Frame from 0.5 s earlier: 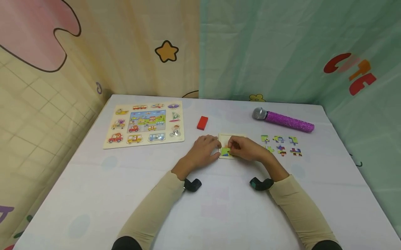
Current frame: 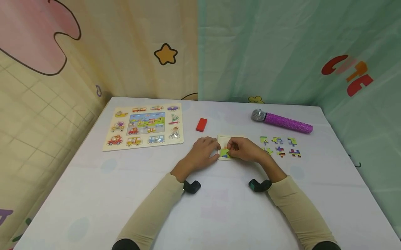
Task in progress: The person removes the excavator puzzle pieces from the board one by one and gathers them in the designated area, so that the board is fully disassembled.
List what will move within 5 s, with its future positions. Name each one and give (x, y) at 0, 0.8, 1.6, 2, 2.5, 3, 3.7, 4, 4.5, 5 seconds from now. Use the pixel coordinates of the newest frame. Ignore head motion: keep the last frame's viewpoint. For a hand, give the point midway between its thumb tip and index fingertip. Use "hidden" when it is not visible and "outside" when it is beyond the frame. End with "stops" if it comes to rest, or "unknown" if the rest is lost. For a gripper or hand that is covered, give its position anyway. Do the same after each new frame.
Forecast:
green and blue corner puzzle piece: (224, 153) (235, 143) (270, 166) stops
green edge puzzle piece: hidden (232, 154) (232, 154) (232, 154) (232, 154) (232, 154) (232, 154) (232, 154) (233, 152) (250, 149)
right hand: (228, 152) (239, 143) (273, 164) (272, 164) (259, 158) (234, 155) (235, 155) (236, 154) (237, 151) (255, 147)

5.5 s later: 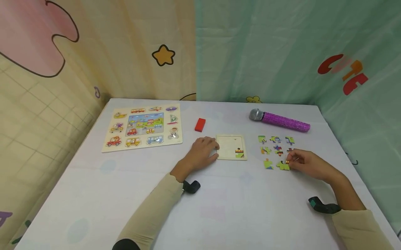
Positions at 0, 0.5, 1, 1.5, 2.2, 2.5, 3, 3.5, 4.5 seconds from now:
green and red corner puzzle piece: (239, 153) (239, 153) (239, 153) (239, 153) (239, 153) (239, 154) (240, 151) (283, 151) (298, 164)
right hand: (288, 163) (288, 164) (286, 164) (265, 155) (240, 155) (241, 155) (244, 150) (288, 150) (300, 164)

